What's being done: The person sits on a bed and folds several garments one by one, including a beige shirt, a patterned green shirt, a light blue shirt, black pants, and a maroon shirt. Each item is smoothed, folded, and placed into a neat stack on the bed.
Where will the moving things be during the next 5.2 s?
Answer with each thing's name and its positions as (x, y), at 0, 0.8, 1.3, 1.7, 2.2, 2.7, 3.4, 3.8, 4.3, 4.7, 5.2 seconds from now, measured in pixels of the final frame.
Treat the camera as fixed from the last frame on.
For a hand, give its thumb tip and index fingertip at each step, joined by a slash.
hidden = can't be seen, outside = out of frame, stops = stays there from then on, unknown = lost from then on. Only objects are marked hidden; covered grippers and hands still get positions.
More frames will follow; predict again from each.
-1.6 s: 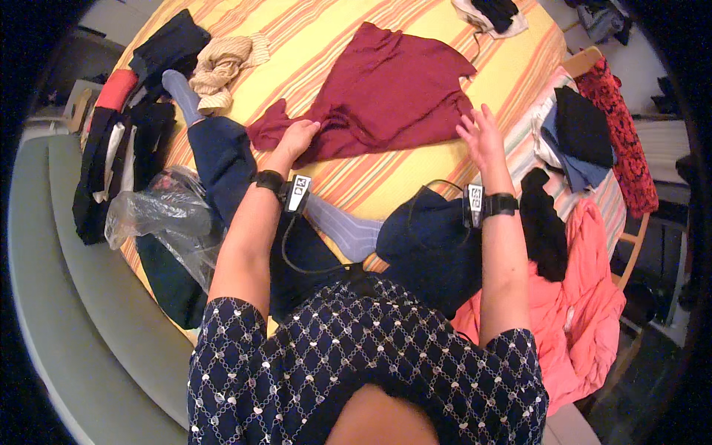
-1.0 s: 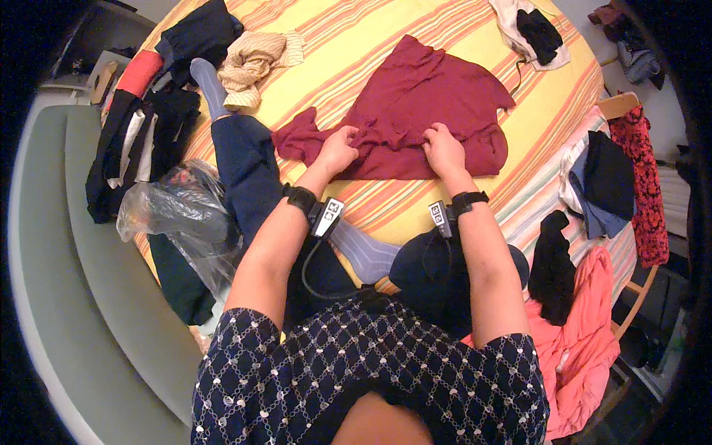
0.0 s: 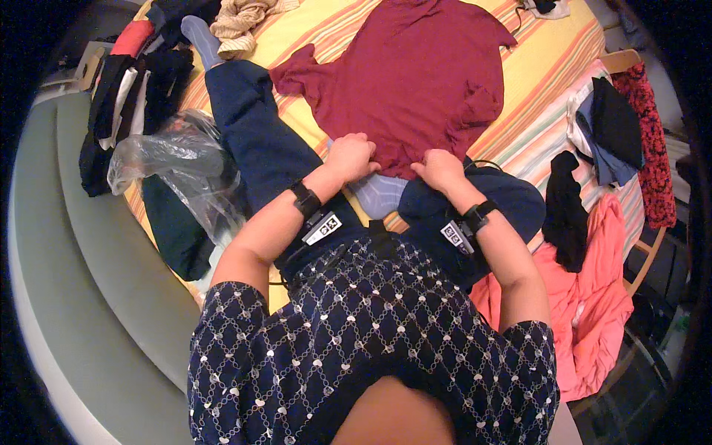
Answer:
maroon long-sleeved shirt: (412, 87) (410, 84) (411, 80) (411, 86) (417, 90) (421, 85) (419, 84) (423, 88) (426, 84) (433, 61) (438, 61)
left hand: (376, 165)/(366, 155) (397, 177)/(388, 152) (365, 155)/(365, 147) (363, 168)/(366, 162) (322, 106)/(312, 111) (302, 92)/(302, 97) (282, 88)/(285, 94) (297, 90)/(296, 98) (293, 84)/(285, 82) (464, 98)/(462, 82) (442, 86)/(443, 87)
right hand: (416, 166)/(428, 165) (431, 180)/(437, 172) (430, 185)/(430, 176) (433, 202)/(434, 198) (471, 123)/(486, 104) (529, 152)/(530, 148) (522, 163)/(523, 161) (512, 138)/(523, 135) (505, 117)/(507, 124) (485, 104)/(475, 94) (478, 103)/(474, 96)

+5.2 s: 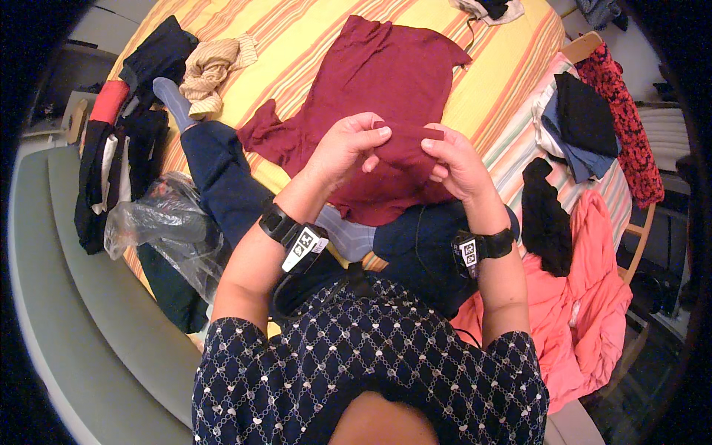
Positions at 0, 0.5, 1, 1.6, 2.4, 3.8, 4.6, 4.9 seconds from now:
maroon long-sleeved shirt: (380, 105) (377, 125) (377, 121) (374, 120) (376, 121) (385, 121) stops
left hand: (387, 130)/(389, 130) (332, 141)/(332, 145) (347, 190)/(348, 192) (337, 167)/(342, 171) (350, 177)/(353, 182) (258, 134)/(255, 144) (318, 148)/(315, 141) (310, 147)/(302, 142)
right hand: (425, 140)/(422, 132) (515, 114)/(517, 112) (370, 211)/(376, 201) (380, 168)/(379, 177) (378, 165)/(378, 176) (496, 145)/(495, 150) (467, 152)/(473, 149) (447, 169)/(453, 166)

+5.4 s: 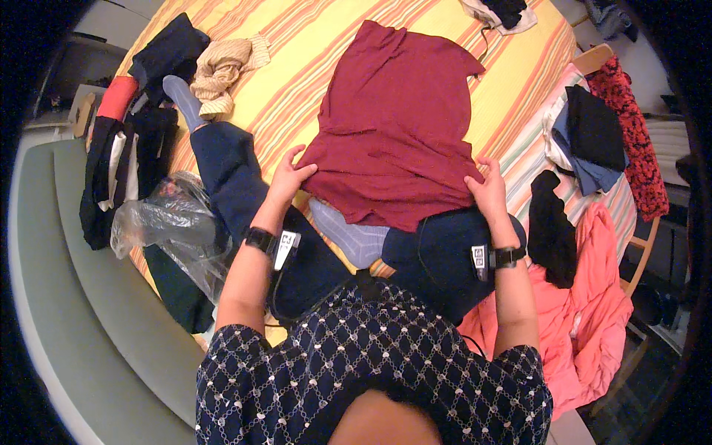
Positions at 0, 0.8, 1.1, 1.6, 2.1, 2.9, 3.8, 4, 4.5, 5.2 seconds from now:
maroon long-sleeved shirt: (395, 125) (397, 140) (410, 96) (409, 93) (403, 147) (360, 132) (352, 133) (324, 125) (283, 115) (280, 111)
black long-sleeved top: (506, 11) (506, 11) (506, 11) (506, 11) (506, 11) (506, 11) (506, 11) (506, 11) outside (489, 6)
cream garment with brown strap: (487, 17) (487, 17) (487, 17) (487, 17) (487, 17) (487, 17) (487, 17) (487, 17) outside outside
left hand: (317, 165)/(309, 146) (289, 200)/(297, 202) (302, 82)/(314, 86) (336, 76)/(338, 83) (326, 154)/(324, 154) (303, 127)/(328, 138) (320, 126)/(328, 121) (297, 124)/(305, 118) (255, 116)/(255, 105) (398, 146)/(404, 115)
right hand: (468, 180)/(479, 167) (465, 234)/(471, 235) (501, 118)/(494, 127) (489, 106)/(481, 114) (469, 160)/(466, 153) (338, 166)/(340, 146) (438, 133)/(440, 129) (476, 100)/(478, 97) (438, 103)/(433, 99) (473, 32)/(475, 29)

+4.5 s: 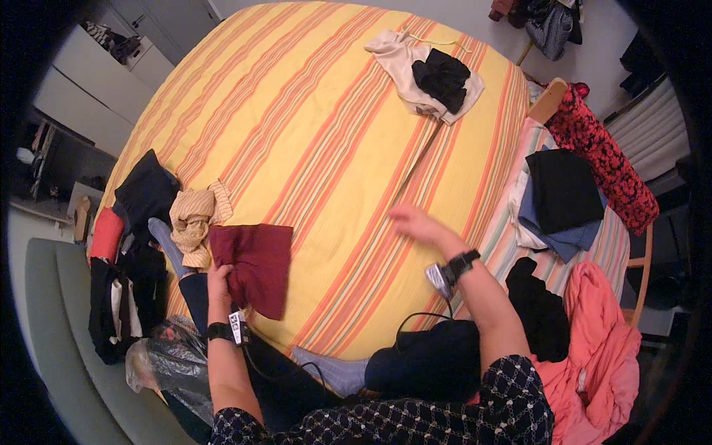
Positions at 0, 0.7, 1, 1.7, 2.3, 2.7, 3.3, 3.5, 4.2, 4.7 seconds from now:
black long-sleeved top: (442, 79) (428, 97) (428, 97) (426, 98) (350, 168) (314, 292) (271, 323) (250, 306) (248, 407) (315, 329)
left hand: (230, 268)/(229, 254) (364, 281)/(366, 247) (365, 281)/(366, 246) (366, 300)/(371, 268) (344, 239)/(323, 208) (161, 230)/(168, 215) (39, 266)/(25, 250) (35, 222)/(42, 211) (38, 320)/(39, 311) (165, 325)/(177, 326)
right hand: (395, 229)/(390, 224) (418, 134)/(420, 129) (401, 148)/(396, 135) (423, 139)/(422, 133) (549, 11)/(547, 7) (467, 140)/(496, 119) (619, 127)/(577, 92) (499, 215)/(499, 195) (442, 320)/(433, 275) (414, 325)/(422, 299)

